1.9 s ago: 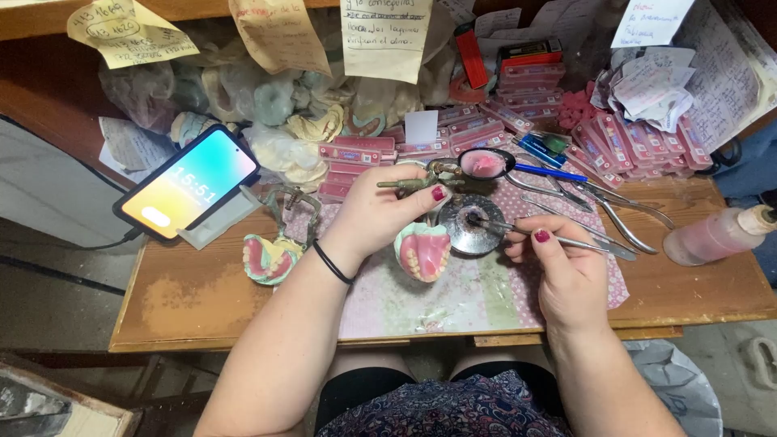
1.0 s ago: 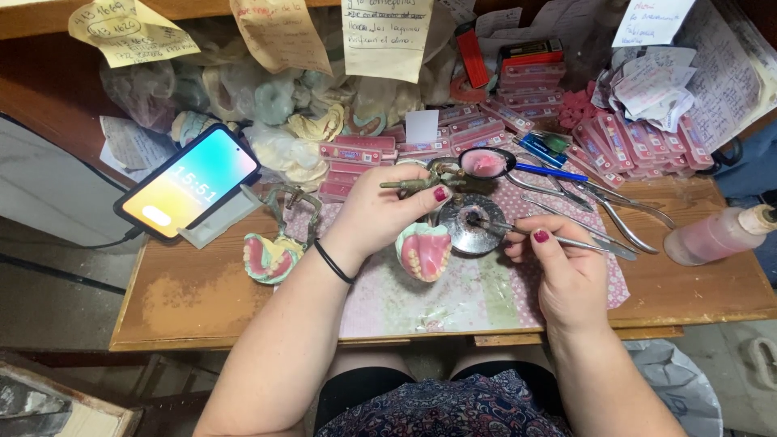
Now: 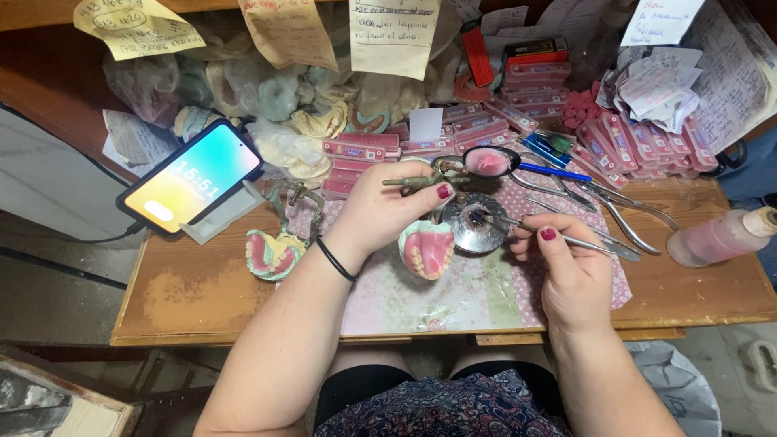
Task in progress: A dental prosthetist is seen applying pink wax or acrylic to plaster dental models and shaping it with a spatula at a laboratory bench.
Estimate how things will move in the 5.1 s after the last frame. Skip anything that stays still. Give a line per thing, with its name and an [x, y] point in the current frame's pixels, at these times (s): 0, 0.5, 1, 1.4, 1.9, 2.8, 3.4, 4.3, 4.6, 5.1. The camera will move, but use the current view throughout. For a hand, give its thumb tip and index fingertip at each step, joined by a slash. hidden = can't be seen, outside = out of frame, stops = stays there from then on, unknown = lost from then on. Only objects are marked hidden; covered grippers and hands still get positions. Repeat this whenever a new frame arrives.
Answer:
slim steel wax spatula: [545, 233] [525, 276] [523, 283] [519, 281] [519, 278] [513, 281] [506, 270] [502, 278] [501, 277] [510, 271]
right hand: [542, 228]/[528, 222] [520, 290]/[496, 273] [525, 294]/[501, 280] [525, 293]/[501, 281] [517, 291]/[496, 279] [515, 296]/[495, 279] [502, 284]/[487, 268] [505, 290]/[489, 273] [499, 290]/[484, 271] [503, 283]/[490, 266]

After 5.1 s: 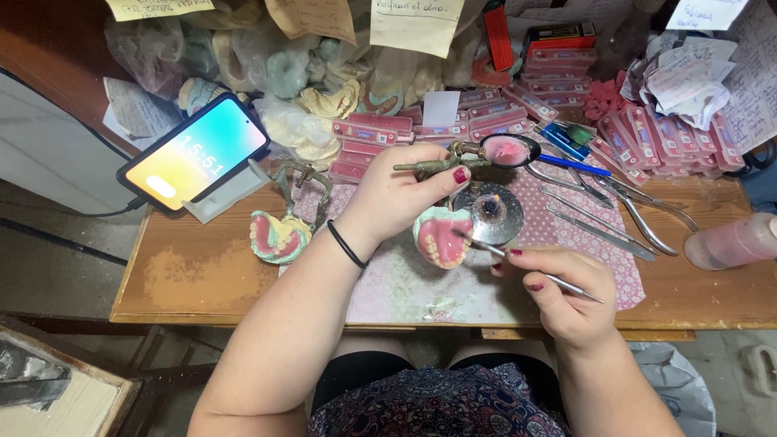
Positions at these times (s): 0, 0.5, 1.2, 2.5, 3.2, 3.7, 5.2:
slim steel wax spatula: [528, 266] [536, 262] [536, 270] [554, 261] [530, 264] [526, 261] [624, 220]
right hand: [520, 278]/[507, 259] [533, 274]/[516, 259] [527, 278]/[511, 264] [550, 267]/[537, 250] [521, 273]/[512, 260] [519, 272]/[509, 256] [592, 202]/[580, 190]

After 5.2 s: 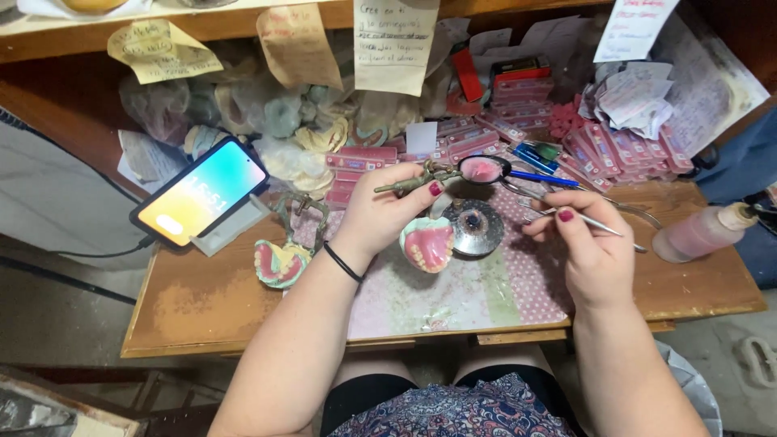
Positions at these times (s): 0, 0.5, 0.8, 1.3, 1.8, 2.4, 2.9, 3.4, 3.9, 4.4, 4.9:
slim steel wax spatula: [583, 221] [573, 241] [549, 250] [541, 252] stops
plastic alcohol torch bottle with pink liquid: [702, 233] [702, 233] [702, 233] [695, 232] [529, 282] [506, 275] [500, 288] [497, 287] [500, 291] [513, 289] [509, 293]
left hand: [439, 184]/[435, 196] [440, 186]/[436, 196] [444, 184]/[440, 194] [435, 196]/[441, 197] [443, 193]/[444, 195] [446, 193]/[450, 189] [440, 192]/[446, 196] [444, 192]/[439, 201] [435, 191]/[437, 192] [412, 187]/[424, 181] [404, 210]/[418, 185]
right hand: [559, 210]/[549, 200] [564, 253]/[554, 245] [544, 253]/[534, 245] [672, 238]/[725, 226] [513, 312]/[543, 257] [486, 300]/[520, 248] [482, 313]/[515, 259] [475, 311]/[511, 259] [481, 317]/[516, 264] [494, 313]/[536, 260] [487, 318]/[529, 266]

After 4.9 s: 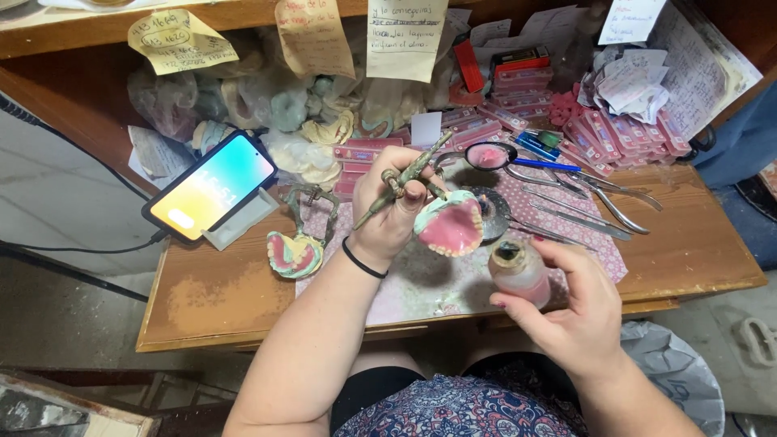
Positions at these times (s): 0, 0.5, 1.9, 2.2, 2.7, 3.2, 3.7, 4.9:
metal articulator with upper pink wax denture model: [438, 204] [439, 201] [434, 225] [424, 255] stops
plastic alcohol torch bottle with pink liquid: [518, 273] [502, 274] [678, 229] [707, 229] [696, 226] stops
flat-handled steel scalpel: [571, 209] [571, 209] [571, 209] [571, 209] [571, 209] [614, 233] [534, 246] [535, 241]
left hand: [418, 189]/[427, 169] [417, 186]/[424, 169] [434, 195]/[431, 198] [424, 241]/[416, 233] [428, 243]/[421, 238] [427, 238]/[423, 230] stops
right hand: [497, 299]/[537, 246] [483, 303]/[521, 243] [652, 245]/[711, 213] [689, 238]/[726, 219] [599, 226]/[586, 208] [557, 244]/[560, 245] [481, 252]/[496, 248] [479, 250]/[495, 247]

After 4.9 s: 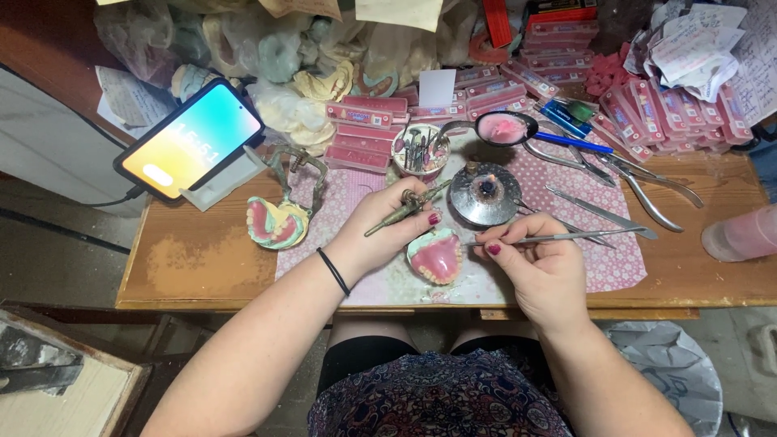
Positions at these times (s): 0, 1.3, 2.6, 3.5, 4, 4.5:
flat-handled steel scalpel: [555, 237] [555, 238] [573, 245] [626, 107] [636, 109] [578, 198]
right hand: [489, 241]/[508, 239] [488, 247]/[505, 244] [503, 246]/[525, 247] [571, 125]/[571, 119] [578, 127]/[585, 123] [605, 219]/[605, 201]

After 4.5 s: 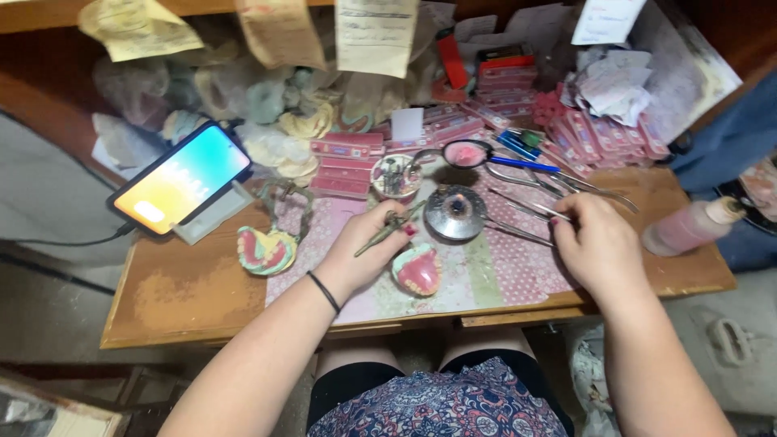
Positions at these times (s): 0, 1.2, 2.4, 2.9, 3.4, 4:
metal articulator with upper pink wax denture model: [409, 250] [391, 249] [391, 249] [391, 248] [386, 242] [402, 261]
plastic alcohol torch bottle with pink liquid: [690, 227] [459, 291] [463, 299] [466, 312] [582, 268] [477, 287]
left hand: [409, 233]/[409, 229] [399, 216]/[403, 196] [397, 215]/[402, 213] [397, 213]/[399, 214] [373, 245]/[388, 222] [421, 314]/[386, 230]
right hand: [562, 223]/[560, 208] [450, 320]/[470, 263] [449, 324]/[471, 271] [453, 338]/[472, 284] [567, 285]/[604, 249] [463, 308]/[488, 262]

